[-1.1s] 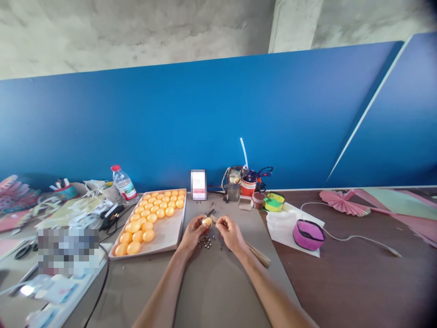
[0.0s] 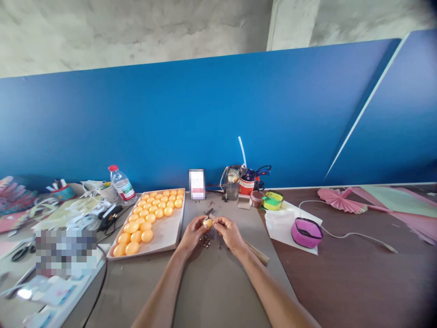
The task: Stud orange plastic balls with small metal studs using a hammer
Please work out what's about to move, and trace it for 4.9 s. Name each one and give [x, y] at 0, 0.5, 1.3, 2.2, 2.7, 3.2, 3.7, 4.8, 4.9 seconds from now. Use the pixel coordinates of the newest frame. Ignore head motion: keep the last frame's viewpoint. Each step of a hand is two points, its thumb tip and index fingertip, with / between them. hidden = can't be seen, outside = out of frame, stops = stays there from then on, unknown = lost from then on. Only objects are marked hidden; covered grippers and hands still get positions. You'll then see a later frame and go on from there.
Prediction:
orange plastic ball: [208, 223] [208, 224] [210, 225] [203, 219] [202, 218] [197, 218] stops
wooden-handled hammer: [241, 241] [241, 241] [241, 241] [241, 241] [241, 241] [237, 238] [235, 233] [219, 236] [220, 237]
left hand: [209, 225]/[209, 218] [210, 225]/[210, 218] [211, 227]/[211, 221] [202, 220]/[203, 216] [201, 220]/[201, 216] [195, 216]/[199, 217] [189, 214]/[196, 217] stops
right hand: [214, 224]/[214, 225] [213, 225]/[213, 228] [214, 226]/[215, 224] [210, 241]/[208, 235] [209, 240]/[205, 235] [224, 228]/[224, 226] [224, 222]/[223, 224] [220, 231]/[216, 236] [220, 233]/[216, 238]

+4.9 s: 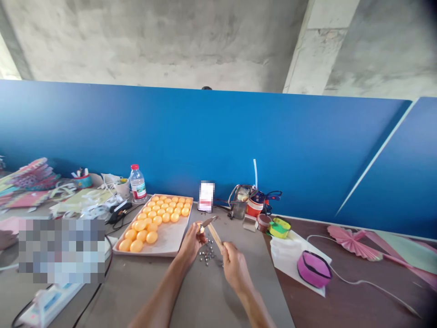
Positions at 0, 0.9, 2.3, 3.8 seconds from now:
wooden-handled hammer: [226, 251] [226, 253] [252, 263] [252, 264]
left hand: [197, 223]/[202, 225] [195, 224]/[203, 224] [211, 233]/[209, 226] [203, 225]/[204, 224]
right hand: [225, 248]/[220, 253] [226, 249]/[221, 252] [237, 247]/[235, 241] [206, 251]/[209, 235]

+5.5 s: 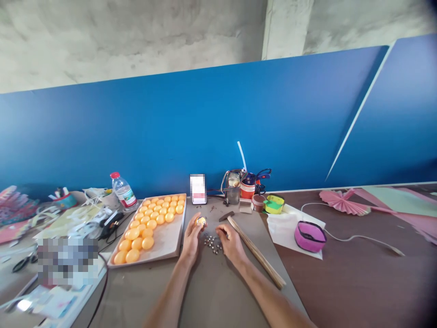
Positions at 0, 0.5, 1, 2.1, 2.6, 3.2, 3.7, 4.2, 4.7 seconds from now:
orange plastic ball: [201, 222] [204, 224] [206, 225] [211, 227] [211, 227] [211, 226] [212, 227] [207, 225] [207, 224]
left hand: [200, 223]/[199, 214] [201, 224]/[202, 215] [204, 225]/[206, 219] [210, 229]/[212, 220] [212, 230]/[213, 220] [212, 229]/[213, 220] [213, 229]/[214, 221] [206, 225]/[208, 218] [206, 224]/[208, 218]
right hand: [218, 230]/[215, 232] [219, 237]/[213, 237] [218, 229]/[217, 229] [216, 229]/[217, 233] [217, 229]/[219, 233] [217, 229]/[219, 232] [217, 228]/[220, 233] [217, 244]/[216, 240] [222, 235]/[217, 236]

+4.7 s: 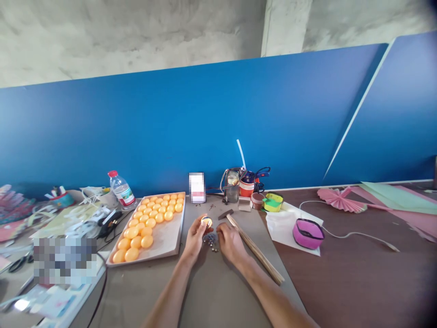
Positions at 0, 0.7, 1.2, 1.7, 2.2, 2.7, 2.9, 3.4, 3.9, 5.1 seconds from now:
orange plastic ball: [206, 222] [211, 225] [212, 226] [214, 229] [214, 227] [205, 222] [205, 221] stops
left hand: [205, 222]/[207, 216] [211, 226]/[213, 219] [213, 228]/[215, 220] [216, 230]/[217, 222] [214, 229]/[216, 222] [203, 222]/[204, 212] [202, 222]/[204, 213] [199, 219]/[203, 218] stops
right hand: [221, 233]/[217, 234] [219, 225]/[220, 226] [218, 226]/[221, 230] [219, 227]/[222, 228] [218, 227]/[223, 228] [219, 242]/[215, 237] [218, 242]/[215, 242] [222, 236]/[217, 237] [222, 228]/[222, 226] [221, 237]/[219, 239]

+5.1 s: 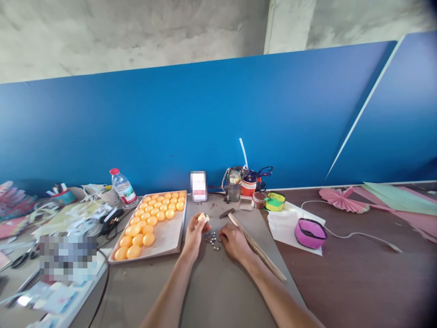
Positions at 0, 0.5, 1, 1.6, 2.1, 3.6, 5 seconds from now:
orange plastic ball: [203, 219] [206, 220] [209, 223] stops
left hand: [204, 219]/[204, 215] [201, 217]/[210, 216] [203, 217]/[214, 221] [202, 216]/[212, 221] [203, 217]/[212, 225] [203, 217]/[214, 221] [205, 218]/[215, 222]
right hand: [223, 236]/[220, 238] [224, 222]/[224, 225] [220, 226]/[222, 228] [220, 227]/[220, 229] [219, 228]/[220, 230] [216, 230]/[216, 232] [215, 229]/[216, 233]

